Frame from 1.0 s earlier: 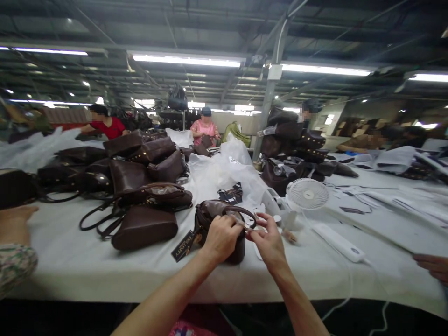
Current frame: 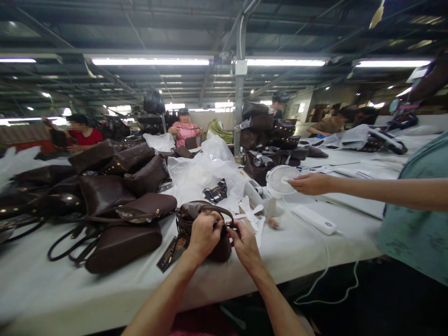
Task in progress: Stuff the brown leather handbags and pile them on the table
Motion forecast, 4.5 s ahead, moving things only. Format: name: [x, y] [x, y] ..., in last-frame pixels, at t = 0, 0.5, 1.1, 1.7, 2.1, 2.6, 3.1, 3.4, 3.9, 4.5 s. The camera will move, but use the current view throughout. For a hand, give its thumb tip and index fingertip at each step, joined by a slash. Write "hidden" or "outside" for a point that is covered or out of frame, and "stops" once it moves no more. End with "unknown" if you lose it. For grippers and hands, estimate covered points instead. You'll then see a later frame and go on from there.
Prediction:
brown leather handbag: [203, 230] [202, 233] [207, 243] [214, 249] [214, 247] [203, 247] [204, 250] [210, 248] [222, 244] [225, 230]
left hand: [219, 221]/[221, 223] [215, 223]/[221, 223] [216, 227]/[220, 231] [194, 223]/[198, 227] [184, 225]/[185, 231] [184, 239]/[187, 227] [197, 244]/[204, 229] [209, 246]/[215, 229] [218, 239]/[225, 230] [234, 247]/[231, 224]
right hand: [229, 228]/[227, 226] [225, 229]/[221, 229] [223, 243]/[222, 228] [230, 241]/[230, 240] [238, 232]/[238, 232] [215, 229]/[210, 223] [211, 236]/[206, 234] [216, 225]/[220, 233] [223, 226]/[224, 233] [230, 235]/[228, 234]

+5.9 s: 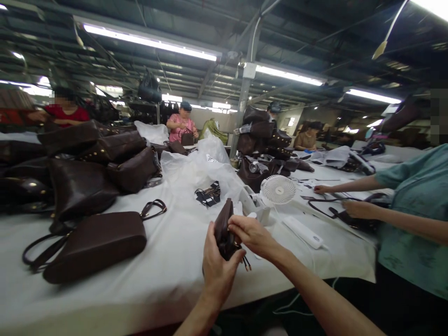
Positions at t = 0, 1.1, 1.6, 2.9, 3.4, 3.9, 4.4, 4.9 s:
brown leather handbag: [224, 238] [216, 240] [215, 245] hidden hidden hidden [317, 200] [317, 200]
brown leather handbag: [97, 245] [97, 245] [97, 245] [97, 245] [97, 245] [122, 246] [175, 245] [184, 263]
left hand: [233, 245]/[212, 221] [210, 230]/[209, 222] [201, 225]/[203, 221] unknown
right hand: [230, 225]/[231, 235] [225, 231]/[219, 202] [238, 229]/[234, 217] unknown

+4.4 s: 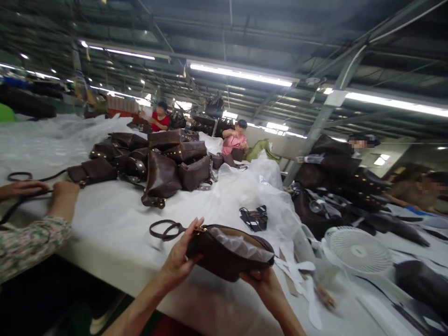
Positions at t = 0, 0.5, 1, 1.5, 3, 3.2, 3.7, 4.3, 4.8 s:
brown leather handbag: [230, 253] [232, 275] [234, 250] [235, 241] [232, 246] [234, 242] stops
black hang tag: hidden hidden hidden hidden [265, 204] [281, 202] [312, 255] outside [270, 326]
left hand: [200, 253]/[198, 218] [216, 242]/[209, 219] [221, 255]/[226, 235] [219, 231]/[216, 230] [198, 236]/[203, 235] [196, 228]/[199, 224] [267, 261]/[268, 277] [252, 325]/outside [221, 269]/[227, 261]
right hand: [240, 272]/[240, 257] [239, 304]/[248, 282] [220, 283]/[215, 258] [240, 278]/[239, 266] [274, 205]/[266, 203] [298, 202]/[281, 201] [340, 259]/[308, 251] outside/[234, 314] [273, 312]/[262, 320]

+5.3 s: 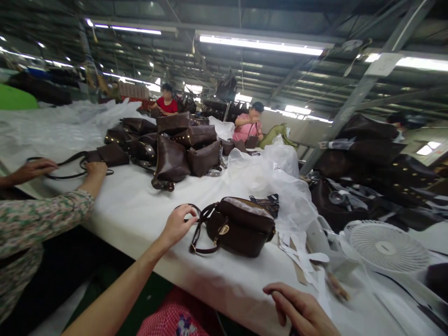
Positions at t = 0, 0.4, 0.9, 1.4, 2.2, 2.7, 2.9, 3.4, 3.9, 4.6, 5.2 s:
black hang tag: [273, 297] [264, 247] hidden hidden hidden [225, 223] [218, 226] [213, 225] [212, 222] [216, 219] [219, 215]
left hand: [195, 217]/[196, 218] [213, 215]/[218, 197] [203, 208]/[209, 206] [201, 200]/[207, 196] [215, 210]/[218, 210] [207, 209]/[209, 211] [207, 211]/[207, 211] [205, 211]/[205, 211] [203, 211]/[202, 208] [213, 212]/[207, 206] [216, 205]/[212, 201]
right hand: [271, 292]/[263, 301] [246, 222]/[240, 218] [222, 195]/[225, 200] [217, 197]/[219, 201] [215, 202]/[215, 202] [217, 205]/[209, 204] [212, 208]/[208, 207] [210, 208]/[208, 212] [212, 206]/[209, 207] [214, 202]/[212, 196] [215, 197]/[213, 194]

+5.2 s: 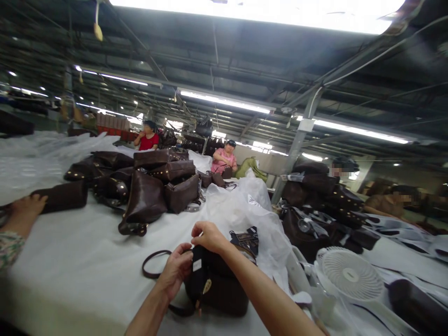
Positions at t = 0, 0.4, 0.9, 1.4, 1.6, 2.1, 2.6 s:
brown leather handbag: [218, 285] [218, 283] [215, 283] [218, 282] [219, 280] [221, 274] [222, 273]
black hang tag: [198, 264] [197, 260] [189, 233] [181, 245] [181, 246] hidden hidden
left hand: [195, 251]/[191, 246] [195, 255]/[193, 249] [189, 256]/[186, 241] [179, 252]/[176, 241] [178, 250]/[174, 240] [178, 251]/[169, 238] [179, 250]/[171, 237]
right hand: [194, 241]/[192, 238] [199, 252]/[192, 255] [190, 233]/[187, 235] [187, 241]/[185, 244] [186, 242]/[185, 244] [182, 249]/[183, 251] [182, 255]/[183, 254]

